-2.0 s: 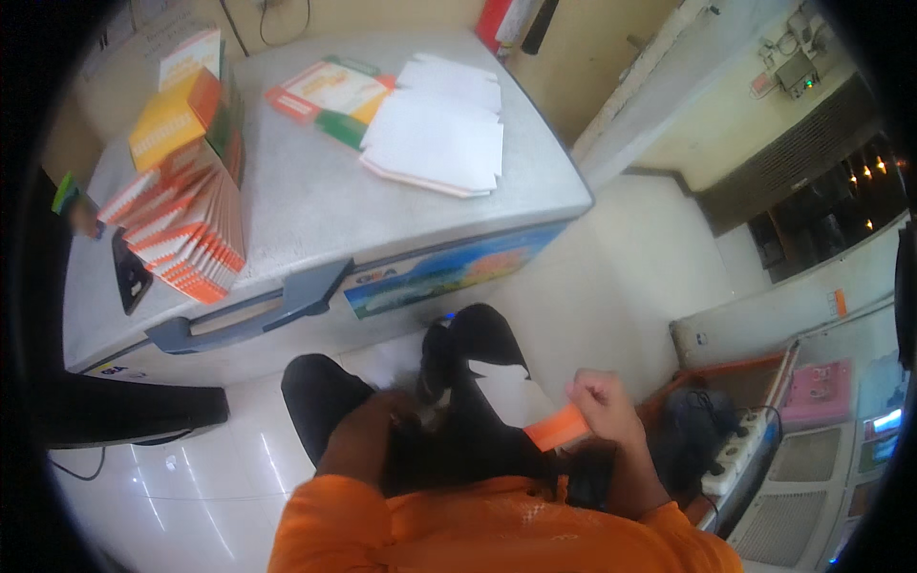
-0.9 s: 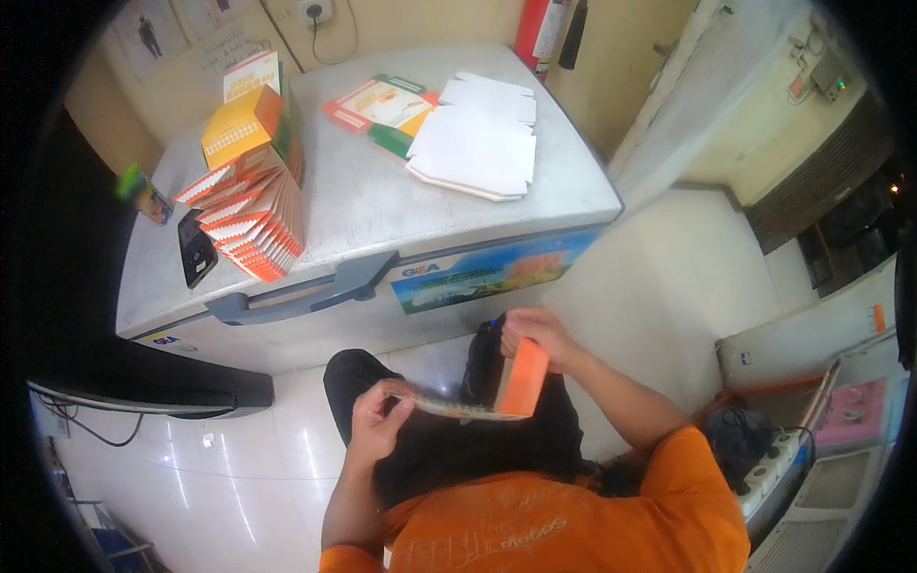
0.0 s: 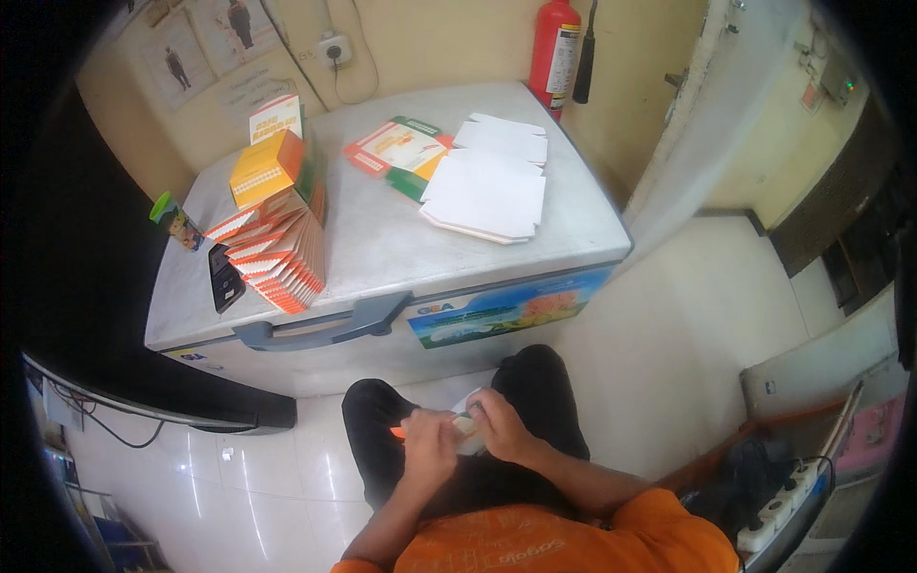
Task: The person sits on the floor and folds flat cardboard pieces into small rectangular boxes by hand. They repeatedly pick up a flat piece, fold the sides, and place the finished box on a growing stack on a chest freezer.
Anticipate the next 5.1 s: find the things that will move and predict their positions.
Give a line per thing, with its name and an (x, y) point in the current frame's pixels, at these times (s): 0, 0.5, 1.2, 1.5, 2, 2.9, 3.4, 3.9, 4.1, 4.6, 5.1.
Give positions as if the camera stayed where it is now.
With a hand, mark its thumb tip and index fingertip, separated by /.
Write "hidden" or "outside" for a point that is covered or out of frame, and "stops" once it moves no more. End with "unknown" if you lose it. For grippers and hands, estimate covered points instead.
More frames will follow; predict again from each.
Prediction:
orange, yellow and green cardboard box: (461, 424) (453, 418) (444, 410) (455, 431) (463, 436) (433, 431) (434, 432) (442, 416) (439, 431) (437, 447) (435, 449)
left hand: (450, 424)/(453, 419) (428, 427)/(422, 429) (441, 440)/(450, 434) (456, 461)/(456, 451) (452, 453)/(441, 414) (469, 445)/(473, 430) (467, 447)/(464, 432) (461, 418)/(465, 412) (460, 415)/(463, 409) (443, 428)/(446, 417) (443, 431)/(443, 419)
right hand: (471, 411)/(472, 405) (450, 439)/(450, 429) (457, 440)/(462, 434) (456, 472)/(461, 464) (477, 458)/(477, 453) (452, 437)/(460, 423) (453, 442)/(450, 416) (463, 430)/(465, 401) (458, 433)/(461, 399) (455, 430)/(445, 404) (464, 428)/(458, 418)

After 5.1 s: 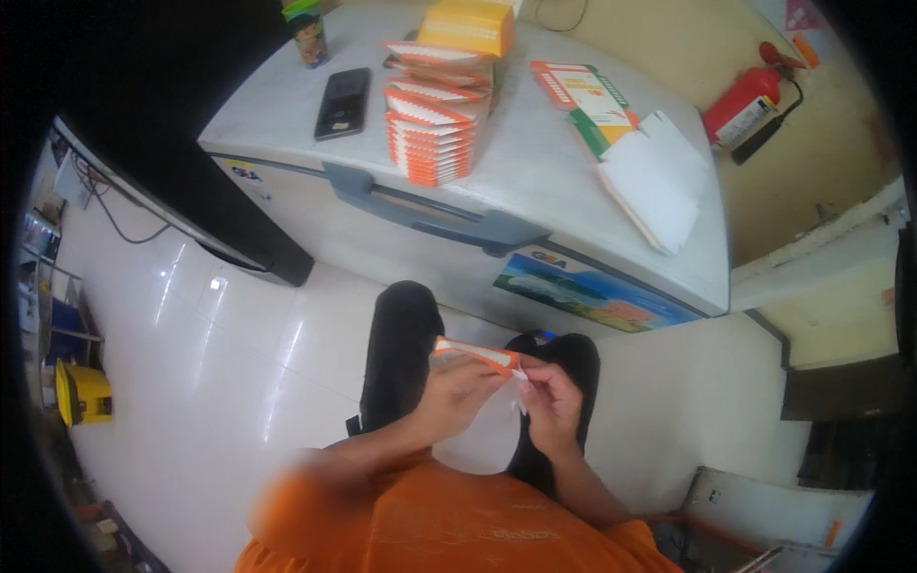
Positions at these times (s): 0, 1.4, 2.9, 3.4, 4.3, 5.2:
orange, yellow and green cardboard box: (480, 395) (449, 351) (532, 355) (522, 263) (525, 312) (470, 49)
left hand: (498, 381)/(505, 369) (472, 374)/(482, 365) (501, 379)/(505, 323) (481, 293)/(474, 260) (504, 317)/(483, 278) (421, 119)/(409, 54)
right hand: (519, 388)/(519, 375) (493, 394)/(486, 375) (552, 347)/(546, 318) (532, 299)/(537, 256) (605, 284)/(634, 208) (452, 12)/(454, 18)

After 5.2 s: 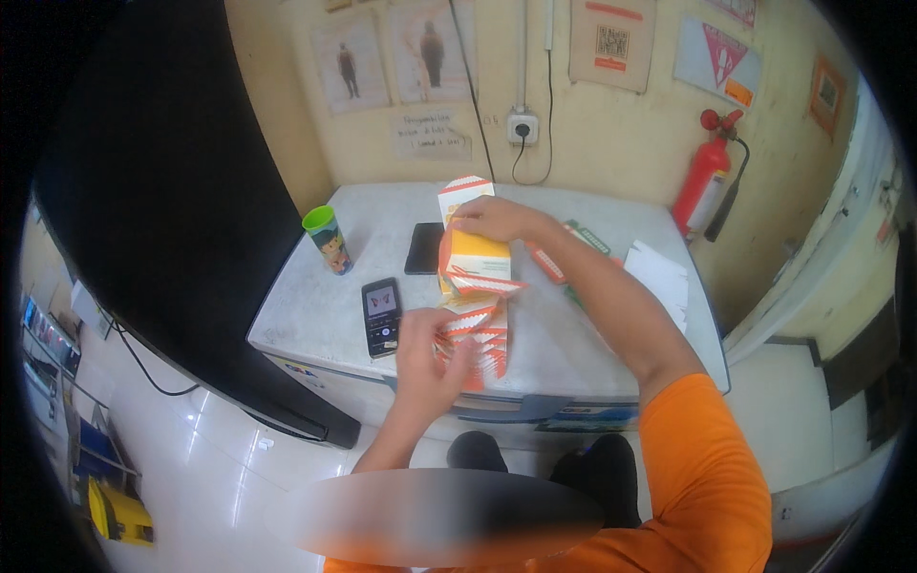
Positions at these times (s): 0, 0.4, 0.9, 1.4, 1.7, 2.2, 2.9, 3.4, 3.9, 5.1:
orange, yellow and green cardboard box: (479, 252) (472, 255) (476, 263) (478, 270) (473, 275) (479, 263) stops
orange, yellow and green cardboard box: (659, 286) (659, 286) (659, 286) (659, 286) (659, 286) (659, 286) (647, 310) (667, 289) (610, 492) (595, 503)
left hand: (466, 346)/(447, 299) (470, 324)/(430, 279) (492, 355)/(488, 318) (494, 362)/(483, 324) (488, 366)/(481, 325) (460, 422)/(449, 387) (503, 474)/(504, 458) (513, 478)/(512, 461) (603, 502)/(591, 448) (600, 495)/(590, 490)
right hand: (457, 220)/(456, 218) (445, 234)/(450, 230) (449, 247)/(456, 230) (462, 289)/(453, 247) (457, 293)/(448, 256) (581, 302)/(581, 270) (636, 362)/(630, 328) (695, 309)/(692, 297) (627, 480)/(622, 461) (602, 501)/(605, 493)

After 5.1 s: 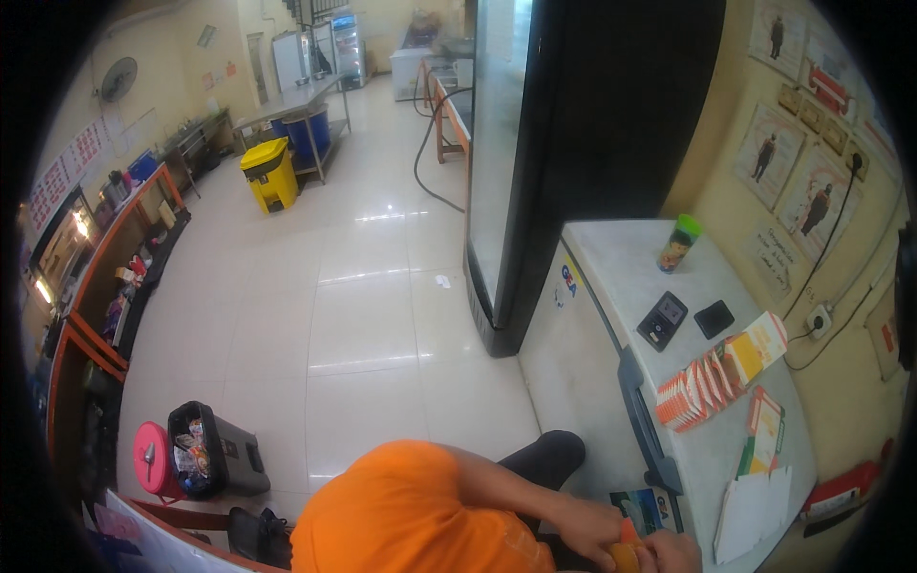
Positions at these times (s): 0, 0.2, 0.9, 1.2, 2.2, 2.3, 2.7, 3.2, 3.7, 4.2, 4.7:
orange, yellow and green cardboard box: (628, 550) (641, 536) (627, 534) (640, 522) (661, 482) (661, 486) (656, 489) (671, 495) (657, 519) (638, 510) (616, 506)
left hand: (614, 558)/(610, 550) (626, 543)/(623, 534) (609, 541)/(626, 521) (604, 526)/(608, 530) (628, 499)/(636, 495) (627, 503)/(635, 498) (620, 513)/(628, 502) (617, 485)/(624, 480) (618, 506)/(620, 488) (612, 495)/(629, 485) (609, 495)/(611, 498)
right hand: (641, 550)/(640, 552) (658, 536)/(662, 530) (629, 536)/(642, 532) (624, 522)/(659, 509) (635, 518)/(646, 509) (639, 521)/(647, 514) (628, 524)/(633, 522) (641, 526)/(668, 507) (651, 527)/(645, 521) (630, 532)/(641, 529) (607, 515)/(617, 511)

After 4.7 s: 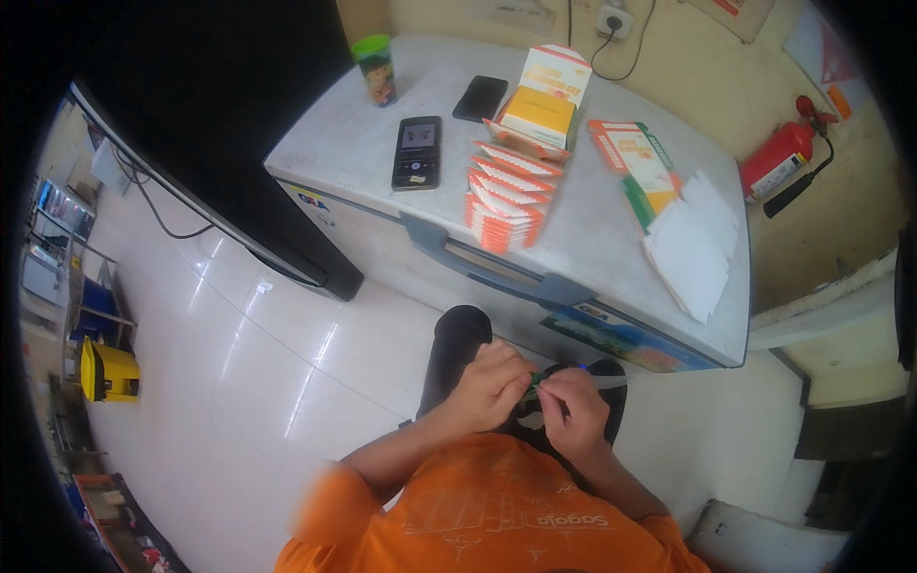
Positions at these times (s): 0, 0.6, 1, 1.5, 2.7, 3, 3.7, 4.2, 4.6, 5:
orange, yellow and green cardboard box: (537, 387) (532, 397) (531, 423) (581, 417) (490, 427) (483, 433) (522, 371) (529, 385) (533, 421) (519, 431)
left hand: (523, 374)/(528, 374) (520, 393)/(531, 390) (518, 409)/(514, 408) (565, 486)/(578, 473) (502, 437)/(512, 429) (490, 432)/(500, 421) (497, 429)/(502, 407) (482, 428)/(497, 407) (510, 448)/(518, 425) (509, 451)/(508, 449)
right hand: (542, 391)/(545, 385) (536, 386)/(547, 381) (537, 399)/(548, 391) (593, 446)/(615, 428) (553, 456)/(556, 451) (546, 448)/(552, 444) (589, 429)/(600, 403) (565, 423)/(553, 411) (532, 445)/(533, 437) (531, 450)/(527, 443)

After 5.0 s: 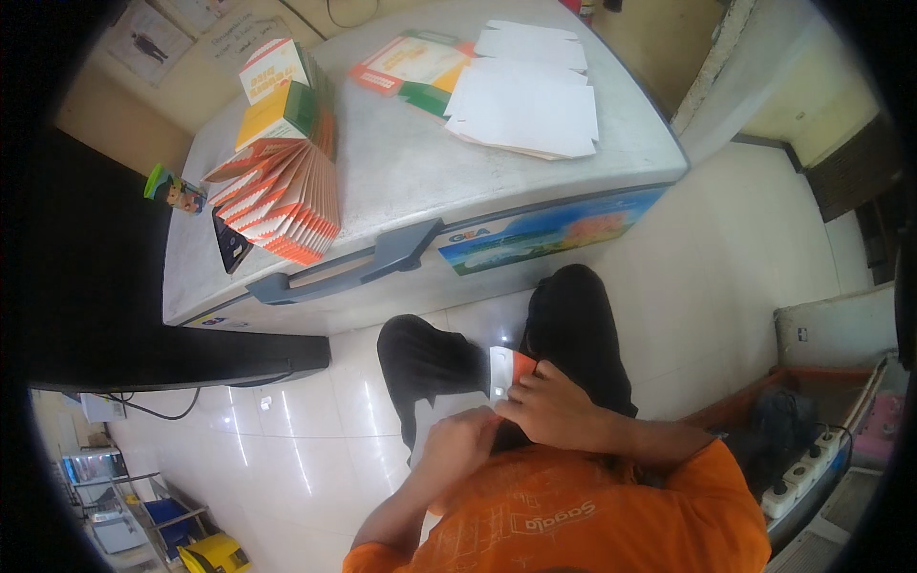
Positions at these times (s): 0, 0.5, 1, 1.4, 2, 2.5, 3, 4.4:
orange, yellow and green cardboard box: (490, 400) (459, 389) (458, 391) (461, 390) (506, 396) (497, 393) (502, 383) (487, 351)
left hand: (494, 424)/(495, 422) (480, 395)/(487, 397) (478, 401)/(481, 395) (478, 395)/(476, 380) (510, 418)/(519, 405) (440, 381)/(433, 382) (482, 379)/(478, 375) (477, 387)/(483, 376)
right hand: (510, 413)/(504, 407) (502, 393)/(501, 388) (493, 399)/(496, 393) (488, 401)/(486, 394) (503, 397)/(497, 383) (540, 337)/(540, 336) (506, 358)/(501, 350) (495, 385)/(500, 377)

